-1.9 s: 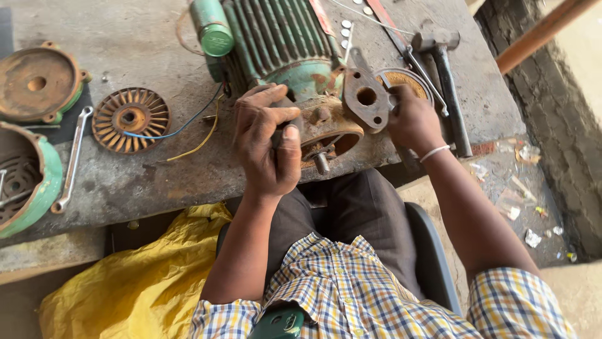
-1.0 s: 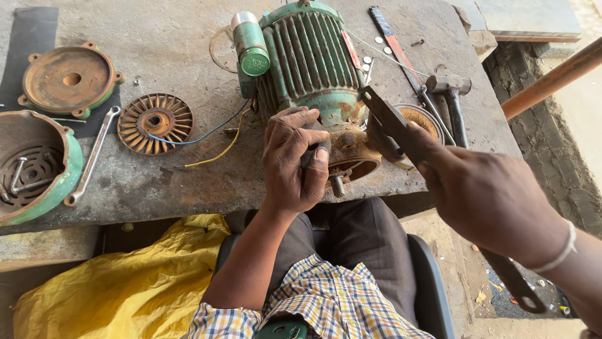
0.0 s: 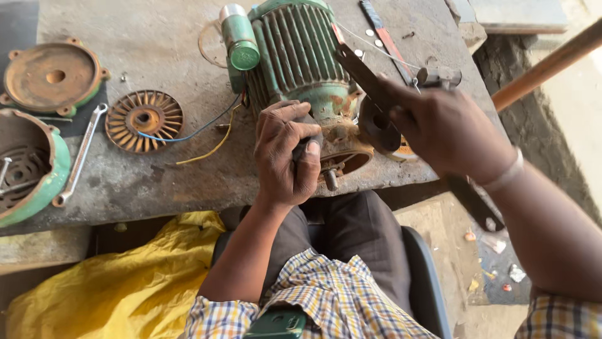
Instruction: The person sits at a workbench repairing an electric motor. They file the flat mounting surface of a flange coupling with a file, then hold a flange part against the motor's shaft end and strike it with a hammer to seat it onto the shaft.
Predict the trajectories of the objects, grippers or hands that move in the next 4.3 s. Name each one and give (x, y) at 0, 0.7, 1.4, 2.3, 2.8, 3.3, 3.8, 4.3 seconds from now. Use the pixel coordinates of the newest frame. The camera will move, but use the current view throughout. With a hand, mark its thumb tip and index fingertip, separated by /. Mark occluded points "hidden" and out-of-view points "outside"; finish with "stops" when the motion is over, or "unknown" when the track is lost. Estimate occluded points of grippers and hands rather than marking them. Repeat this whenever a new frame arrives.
long flat metal file blade: (419, 137) (524, 241) (519, 154) (484, 41) (466, 65) (467, 69) (462, 49) (460, 53)
green electric pump motor: (303, 73) (297, 70) (312, 71) (275, 68) (259, 75) (258, 74) (259, 69) (260, 67)
left hand: (314, 141)/(314, 128) (310, 142)/(310, 128) (319, 140)/(319, 128) (307, 141)/(304, 125) (302, 144)/(296, 128) stops
right hand: (391, 123)/(370, 90) (512, 180)/(496, 154) (523, 156)/(505, 161) (453, 36)/(430, 84) (404, 66)/(404, 99) (400, 66)/(388, 92) (384, 72)/(371, 79) (413, 59)/(400, 94)

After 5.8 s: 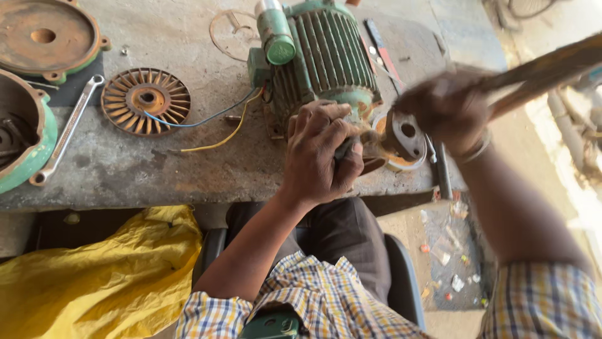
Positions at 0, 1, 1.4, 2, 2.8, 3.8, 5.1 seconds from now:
long flat metal file blade: (503, 80) (502, 80) (477, 72) (529, 71) (528, 69) (506, 73) (525, 94)
right hand: (470, 91)/(462, 111) (441, 94)/(446, 110) (452, 76)/(461, 103) (483, 66)/(484, 102) (452, 77)/(444, 107) (470, 81)/(465, 106) (499, 85)/(484, 111)

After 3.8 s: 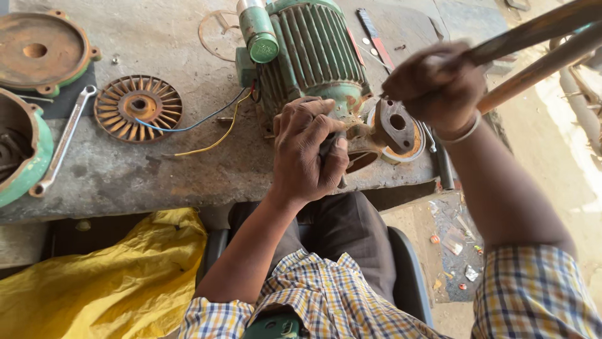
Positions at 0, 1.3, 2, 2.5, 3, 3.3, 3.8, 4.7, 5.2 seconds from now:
long flat metal file blade: (489, 51) (509, 72) (509, 76) (525, 85) (504, 78) (521, 70) (517, 64) (536, 123) (505, 113)
green electric pump motor: (314, 71) (314, 67) (315, 67) (313, 66) (315, 68) (320, 67) (322, 69) (326, 74) (327, 77)
right hand: (451, 62)/(451, 90) (479, 65)/(469, 93) (483, 72)/(468, 96) (534, 73)/(470, 106) (577, 45)/(500, 75) (582, 39)/(497, 68) (553, 45)/(489, 66) (564, 97)/(522, 129) (521, 90)/(503, 127)

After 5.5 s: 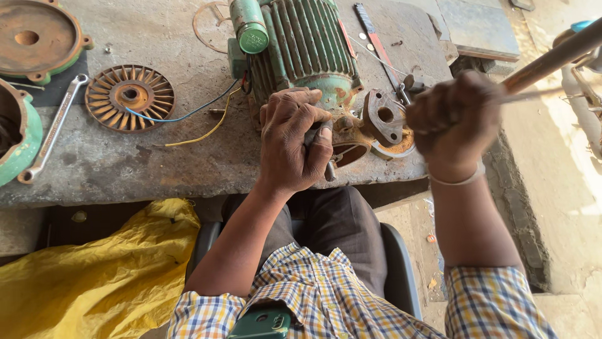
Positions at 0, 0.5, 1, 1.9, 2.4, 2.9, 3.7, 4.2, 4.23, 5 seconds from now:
long flat metal file blade: (494, 102) (489, 99) (497, 87) (477, 93) (377, 128) (435, 205) (482, 268) (472, 245) (472, 245) (480, 228)
green electric pump motor: (305, 64) (302, 64) (294, 63) (288, 68) (334, 109) (337, 187) hidden hidden hidden (356, 97)
left hand: (325, 130)/(325, 116) (325, 130)/(324, 117) (319, 132)/(317, 118) (312, 138)/(310, 124) (294, 160)/(292, 141) (410, 148)/(405, 141) (458, 238)/(448, 236) (456, 235)/(448, 231) (455, 233)/(447, 228) (330, 167)/(331, 150)
right hand: (520, 88)/(480, 120) (518, 85)/(480, 122) (463, 64)/(445, 112) (441, 80)/(427, 96) (382, 123)/(361, 123) unknown

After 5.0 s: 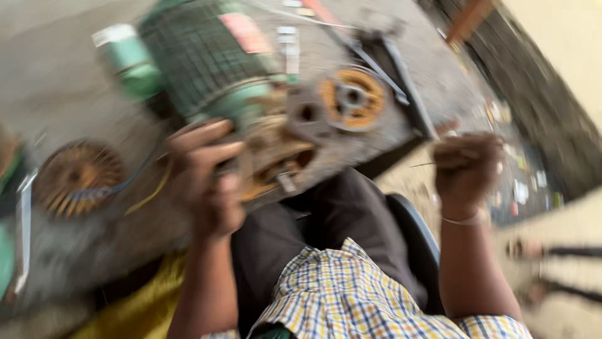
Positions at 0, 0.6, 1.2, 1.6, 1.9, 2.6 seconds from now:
long flat metal file blade: (470, 160) (480, 73) (408, 68) (445, 41) (400, 37) (446, 26)
green electric pump motor: (226, 80) (170, 89) (168, 95) (161, 92) (158, 90) (156, 88)
left hand: (226, 176)/(231, 151) (216, 164)/(221, 148) (216, 165)/(221, 149) (213, 166)/(216, 148) (211, 166)/(215, 148) (208, 163)/(213, 146)
right hand: (500, 145)/(474, 157) (466, 36)/(418, 91) (393, 55)/(394, 99) (425, 10)/(399, 68) (382, 23)/(386, 73) (401, 19)/(397, 66)

